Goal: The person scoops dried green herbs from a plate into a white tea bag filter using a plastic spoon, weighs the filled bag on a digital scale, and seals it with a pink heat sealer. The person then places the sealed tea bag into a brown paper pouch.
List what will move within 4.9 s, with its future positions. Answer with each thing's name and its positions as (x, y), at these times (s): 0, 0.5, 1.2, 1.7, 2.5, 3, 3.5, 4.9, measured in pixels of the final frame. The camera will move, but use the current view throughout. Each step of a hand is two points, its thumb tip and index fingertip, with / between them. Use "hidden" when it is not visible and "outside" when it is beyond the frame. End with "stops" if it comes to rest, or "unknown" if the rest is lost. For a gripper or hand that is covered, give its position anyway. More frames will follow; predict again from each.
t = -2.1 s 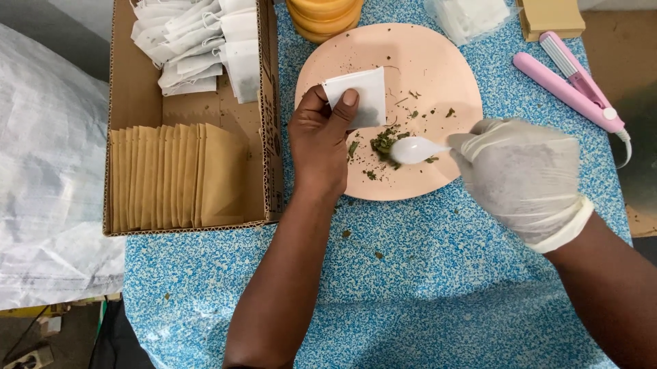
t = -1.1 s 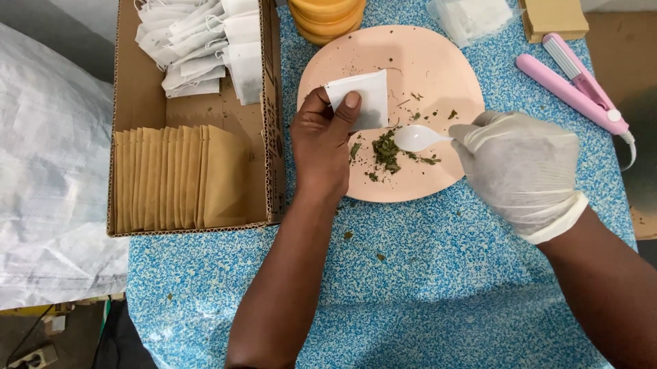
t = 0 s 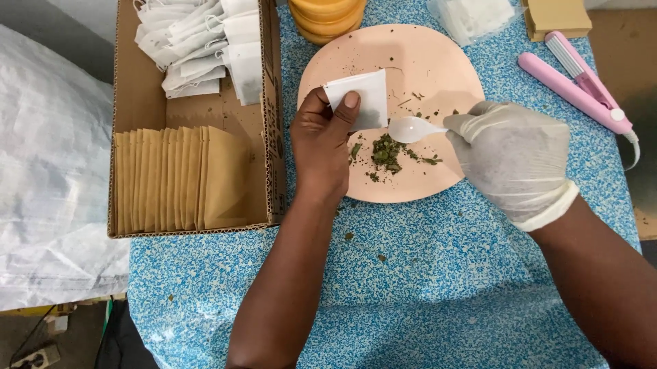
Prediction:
white plastic spoon: (433, 129) (436, 126) (440, 136) (425, 142) (409, 143) (447, 131) (417, 152) (404, 161)
right hand: (452, 130)/(445, 124) (455, 131)/(449, 120) (453, 137)/(450, 136) (447, 144)/(440, 141) (426, 148)/(419, 136) (464, 134)/(461, 125) (436, 152)/(428, 145) (420, 158)/(416, 151)

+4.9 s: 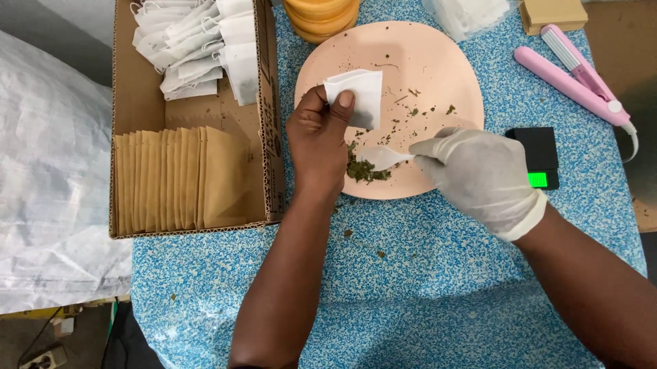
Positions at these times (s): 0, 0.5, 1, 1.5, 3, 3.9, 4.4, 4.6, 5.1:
white tea bag filter: (358, 98) (378, 105) (410, 131) (417, 139) (384, 112) (437, 128) (442, 127) (433, 127) (453, 124)
white plastic spoon: (400, 158) (455, 138) (523, 95) (514, 102) (439, 147) (477, 147) stops
left hand: (348, 94)/(350, 90) (365, 103)/(362, 114) (396, 122)/(387, 140) (406, 127)/(395, 148) (373, 108)/(376, 102) (404, 122)/(413, 113) (426, 142)/(426, 128) (419, 129)/(411, 119) (431, 136)/(435, 129)
right hand: (417, 154)/(413, 148) (465, 145)/(459, 135) (514, 108)/(513, 91) (499, 113)/(496, 96) (441, 153)/(436, 150) (438, 125)/(450, 121) (431, 127)/(451, 131) (449, 126)/(470, 98) (465, 123)/(466, 92)

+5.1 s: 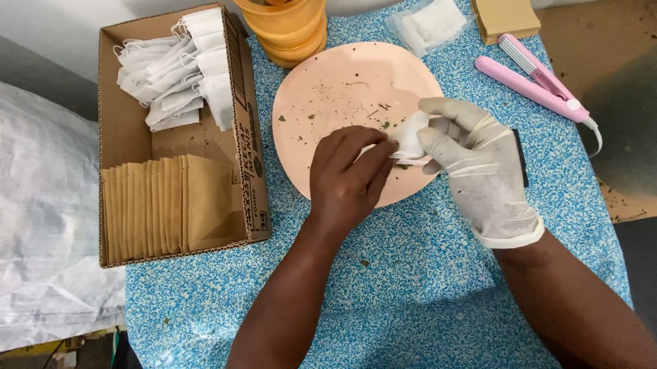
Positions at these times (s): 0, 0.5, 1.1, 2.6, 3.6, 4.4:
white tea bag filter: (411, 136) (402, 165) (402, 162) (372, 145) (393, 159) (427, 175)
left hand: (391, 149)/(393, 143) (404, 169)/(387, 109) (399, 160)/(393, 148) (379, 147)/(370, 135) (400, 163)/(390, 148) (434, 178)/(429, 169)
right hand: (422, 135)/(421, 106) (411, 160)/(390, 108) (421, 161)/(426, 111) (518, 150)/(508, 154) (529, 154)/(518, 130) (437, 190)/(439, 169)

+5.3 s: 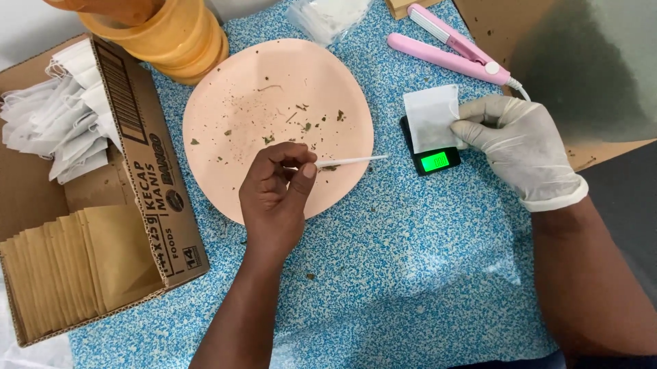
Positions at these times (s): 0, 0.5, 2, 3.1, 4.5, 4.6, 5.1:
white tea bag filter: (432, 118) (429, 118) (430, 120) (430, 120) (371, 163) (361, 177) (326, 160)
left hand: (311, 167)/(302, 149) (311, 166)/(304, 150) (311, 167)/(304, 148) (313, 166)/(305, 149) (363, 192)/(346, 149) (355, 187)/(354, 166) (315, 170)/(311, 155)
right hand: (452, 131)/(453, 119) (452, 126)/(451, 108) (472, 100)/(467, 94) (473, 99)/(466, 100) (400, 172)/(415, 129) (391, 179)/(402, 139) (474, 130)/(434, 128)

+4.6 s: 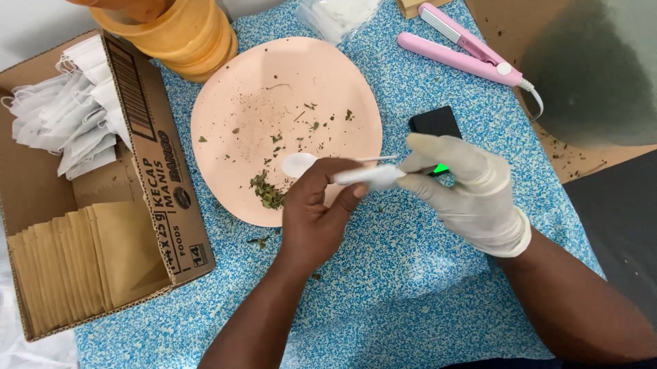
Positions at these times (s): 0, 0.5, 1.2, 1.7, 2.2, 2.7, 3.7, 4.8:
white tea bag filter: (370, 177) (334, 159) (330, 157) (329, 156) (329, 157) (330, 157) (333, 158) (413, 133)
left hand: (363, 188)/(362, 166) (323, 170)/(319, 154) (318, 167)/(313, 153) (317, 167)/(311, 153) (319, 168)/(314, 152) (319, 168)/(313, 151) (322, 169)/(318, 154) (337, 174)/(336, 161)
right hand: (400, 180)/(412, 140) (483, 131)/(443, 129) (475, 132)/(442, 135) (478, 136)/(441, 133) (473, 134)/(450, 112) (466, 153)/(452, 113) (467, 138)/(457, 102) (438, 145)/(434, 127)

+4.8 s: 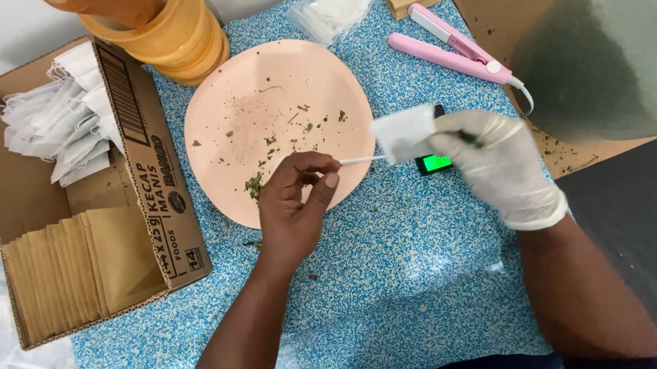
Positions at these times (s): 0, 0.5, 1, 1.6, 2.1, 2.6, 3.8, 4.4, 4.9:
white tea bag filter: (407, 133) (433, 117) (431, 120) (431, 120) (431, 120) (431, 120) (432, 120) (423, 115) (363, 164)
left hand: (332, 175)/(330, 162) (328, 173)/(326, 160) (328, 174)/(325, 160) (327, 173)/(325, 160) (328, 174)/(325, 160) (328, 173)/(326, 160) (329, 173)/(327, 160) (333, 175)/(330, 159) (359, 188)/(351, 160)
right hand: (431, 144)/(427, 127) (455, 128)/(455, 115) (457, 124)/(456, 114) (471, 109)/(466, 101) (472, 107)/(465, 103) (474, 104)/(464, 103) (455, 122)/(452, 104) (448, 126)/(454, 85) (400, 178)/(409, 135)

